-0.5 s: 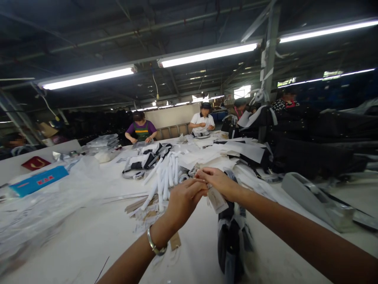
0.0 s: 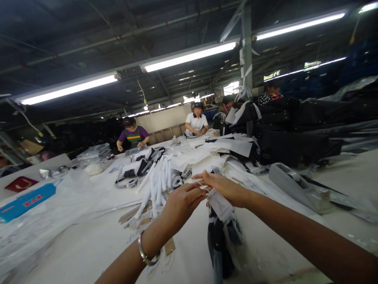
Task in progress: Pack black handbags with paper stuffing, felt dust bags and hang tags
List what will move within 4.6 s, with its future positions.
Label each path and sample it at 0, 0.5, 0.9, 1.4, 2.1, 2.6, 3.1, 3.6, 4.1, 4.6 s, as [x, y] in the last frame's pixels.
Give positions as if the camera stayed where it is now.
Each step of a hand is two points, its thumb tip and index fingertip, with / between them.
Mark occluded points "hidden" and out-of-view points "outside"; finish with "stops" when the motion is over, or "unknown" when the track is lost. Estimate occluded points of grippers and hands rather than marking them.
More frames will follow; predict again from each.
hang tag with string loop: [220, 205] [221, 200] [223, 209] [260, 244] [234, 224] [233, 220] [227, 224] [230, 239] [230, 224] [229, 223]
black handbag with wrapped strap: [224, 237] [224, 237] [224, 237] [224, 237] [224, 220] [225, 213] [220, 217] stops
left hand: [207, 197]/[210, 198] [201, 181]/[200, 183] [210, 182]/[210, 175] [221, 206]/[222, 204] [219, 217]/[220, 215] [234, 217]/[234, 215] [208, 208]/[210, 207] [209, 217]/[207, 204] [221, 226]/[219, 208] [222, 225]/[225, 211]
right hand: [200, 174]/[192, 178] [220, 205]/[206, 182] [222, 207]/[211, 187] [252, 229]/[245, 234] [232, 216]/[227, 223] [229, 209]/[221, 209] [226, 223]/[221, 209] [235, 255]/[231, 230] [229, 222]/[225, 224] [225, 225]/[217, 191]

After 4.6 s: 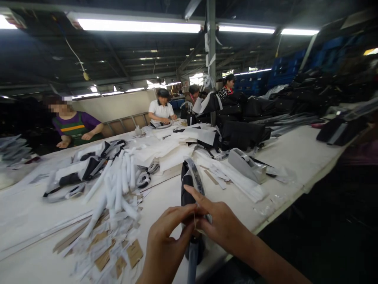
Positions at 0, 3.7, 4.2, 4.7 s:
black handbag with gold clasp: [242, 135] hidden hidden [125, 227]

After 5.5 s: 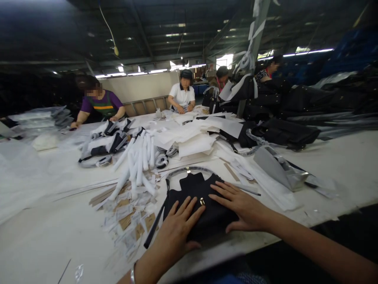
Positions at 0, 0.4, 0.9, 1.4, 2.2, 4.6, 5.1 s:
black handbag with gold clasp: [198, 209] [200, 209] [197, 197] [202, 208] [192, 209] [188, 210] [188, 210]
white felt sheet: hidden hidden hidden hidden [193, 146] hidden [204, 158]
left hand: [199, 248]/[206, 208] [184, 232]/[201, 218] [193, 223]/[204, 211] [195, 243]/[211, 232] [202, 245]/[211, 230] unknown
right hand: [228, 233]/[211, 198] [228, 221]/[209, 210] [219, 214]/[205, 204] [229, 233]/[211, 224] [202, 214]/[205, 217] unknown

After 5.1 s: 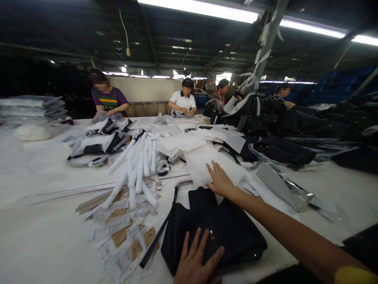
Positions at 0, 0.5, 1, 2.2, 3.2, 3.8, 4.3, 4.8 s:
white felt sheet: [214, 170] [225, 194] [216, 218] [213, 229] stops
left hand: [221, 275]/[224, 248] [222, 280]/[224, 249] [221, 277]/[223, 254] [212, 271]/[219, 252] [224, 245]/[226, 232] [212, 240]/[212, 229] [212, 243]/[213, 233] [213, 243]/[213, 231]
right hand: [209, 182]/[207, 165] [229, 216]/[210, 208] [223, 262]/[207, 236] [223, 254]/[207, 249] [222, 247]/[206, 231] [227, 240]/[216, 232] [225, 242]/[215, 237] [229, 243]/[215, 239]

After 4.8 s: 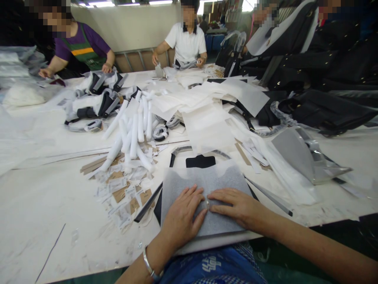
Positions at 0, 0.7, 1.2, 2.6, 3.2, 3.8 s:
white felt sheet: [204, 201] [205, 205] [204, 189] [204, 194] [204, 192] [211, 204]
left hand: [204, 211]/[206, 200] [204, 221]/[207, 196] unknown
right hand: [222, 212]/[207, 207] [223, 222]/[210, 197] [226, 195]/[215, 187] [215, 175]/[213, 176] [218, 184]/[212, 179] [209, 168]/[205, 163]

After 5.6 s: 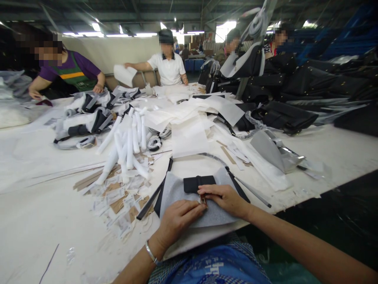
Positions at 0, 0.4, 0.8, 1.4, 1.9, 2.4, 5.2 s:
white felt sheet: [200, 204] [200, 204] [200, 204] [200, 204] [200, 204] [200, 204] [197, 193]
left hand: [198, 215]/[205, 207] [199, 215]/[205, 206] [198, 216]/[204, 206] [197, 215]/[205, 207] [198, 222]/[204, 205] [188, 207]/[196, 192] [191, 208]/[202, 201]
right hand: [208, 196]/[199, 194] [207, 194]/[200, 199] [206, 195]/[198, 198] [201, 202]/[199, 203] [207, 213]/[201, 193] [210, 205]/[204, 188] [256, 163]/[248, 161]

